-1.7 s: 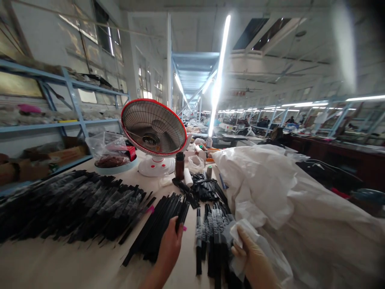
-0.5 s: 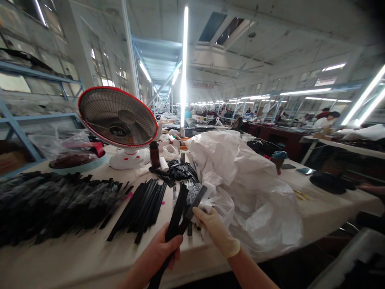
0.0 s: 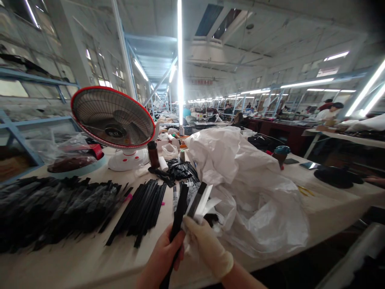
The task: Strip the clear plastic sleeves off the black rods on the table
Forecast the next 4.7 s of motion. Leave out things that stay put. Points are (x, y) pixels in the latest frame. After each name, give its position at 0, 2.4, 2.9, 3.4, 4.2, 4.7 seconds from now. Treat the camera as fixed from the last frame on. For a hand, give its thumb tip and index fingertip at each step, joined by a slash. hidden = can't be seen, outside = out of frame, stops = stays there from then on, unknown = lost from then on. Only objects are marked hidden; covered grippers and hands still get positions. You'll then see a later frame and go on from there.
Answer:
bunch of black rods: (178, 225) (172, 218) (174, 218) (177, 212) (185, 196) (184, 198)
bunch of clear plastic sleeves: hidden (200, 201) (193, 201) (192, 205) (199, 207) (200, 202)
left hand: (184, 231)/(184, 235) (170, 227)/(169, 233) (175, 221)/(175, 216) (179, 217)/(178, 219) (188, 197)/(189, 204) (186, 203)/(186, 211)

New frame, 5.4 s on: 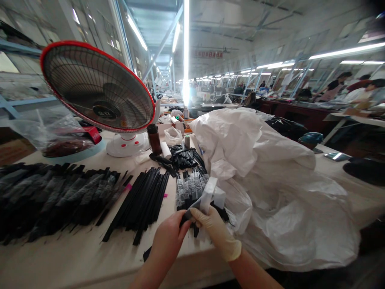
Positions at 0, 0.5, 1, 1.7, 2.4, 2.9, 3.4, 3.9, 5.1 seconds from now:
bunch of black rods: (183, 218) (186, 219) (192, 217) (199, 212) hidden hidden hidden hidden hidden
bunch of black rods: hidden hidden hidden hidden (155, 193) (156, 194) (167, 215) (176, 205) (188, 198)
bunch of clear plastic sleeves: (212, 197) (211, 198) (209, 199) (207, 217) (202, 200) (206, 198) (218, 186) (194, 212) (213, 206)
left hand: (186, 223)/(187, 216) (183, 225)/(181, 239) (187, 221)/(188, 233) (204, 202)/(203, 211) (164, 198)/(161, 195) (164, 193)/(160, 192) (172, 226)/(167, 231) (176, 215)/(176, 214) (193, 196)/(194, 193)

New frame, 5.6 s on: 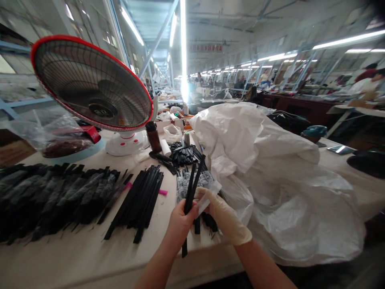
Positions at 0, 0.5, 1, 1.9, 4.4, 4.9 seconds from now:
bunch of black rods: (189, 205) (172, 221) (170, 221) (182, 220) hidden hidden
bunch of clear plastic sleeves: (205, 202) (212, 192) (215, 190) (216, 195) hidden hidden
left hand: (200, 205)/(197, 207) (179, 219)/(180, 221) (171, 229)/(173, 228) (186, 226)/(186, 223) unknown
right hand: (206, 191)/(198, 190) (211, 187)/(211, 189) (213, 186)/(214, 191) (208, 195)/(200, 204) unknown

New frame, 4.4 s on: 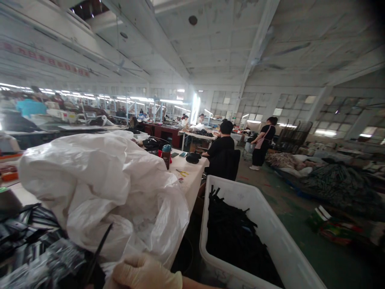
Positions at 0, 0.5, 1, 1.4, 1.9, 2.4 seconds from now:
bunch of clear plastic sleeves: hidden hidden outside (131, 236) (121, 254) (108, 277)

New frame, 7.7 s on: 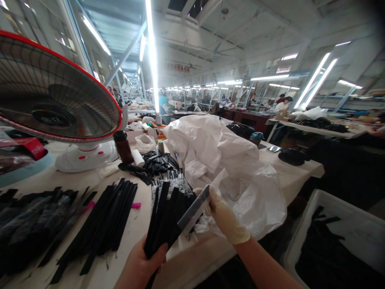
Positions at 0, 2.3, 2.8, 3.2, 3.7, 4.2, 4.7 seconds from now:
thick bunch of black rods: (161, 229) hidden hidden (187, 212) (182, 215) (177, 224) (172, 231)
bunch of clear plastic sleeves: hidden hidden (220, 201) (209, 207) (206, 214) (205, 215) (209, 210)

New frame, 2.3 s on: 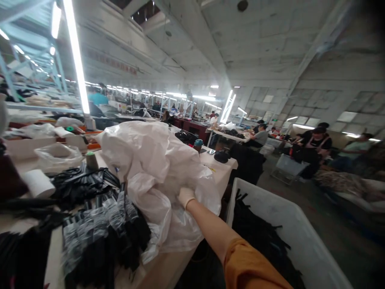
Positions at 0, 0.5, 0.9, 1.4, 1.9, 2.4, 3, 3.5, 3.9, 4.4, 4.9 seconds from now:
thick bunch of black rods: hidden hidden (124, 253) (116, 262) (106, 281) outside (100, 282) (87, 284) (101, 274) (97, 217) (89, 271)
bunch of clear plastic sleeves: hidden (170, 217) (156, 231) (151, 243) (150, 245) (156, 235) (143, 239) (138, 256) (139, 253) (143, 237) (149, 228)
right hand: (175, 192)/(178, 190) (172, 198)/(173, 202) (142, 238)/(145, 242) (139, 247)/(136, 250) (150, 227)/(147, 232) (155, 209)/(154, 218) (139, 230)/(132, 237) (132, 242)/(123, 258) (127, 247)/(122, 248) (141, 225)/(136, 223) (142, 218)/(142, 225)

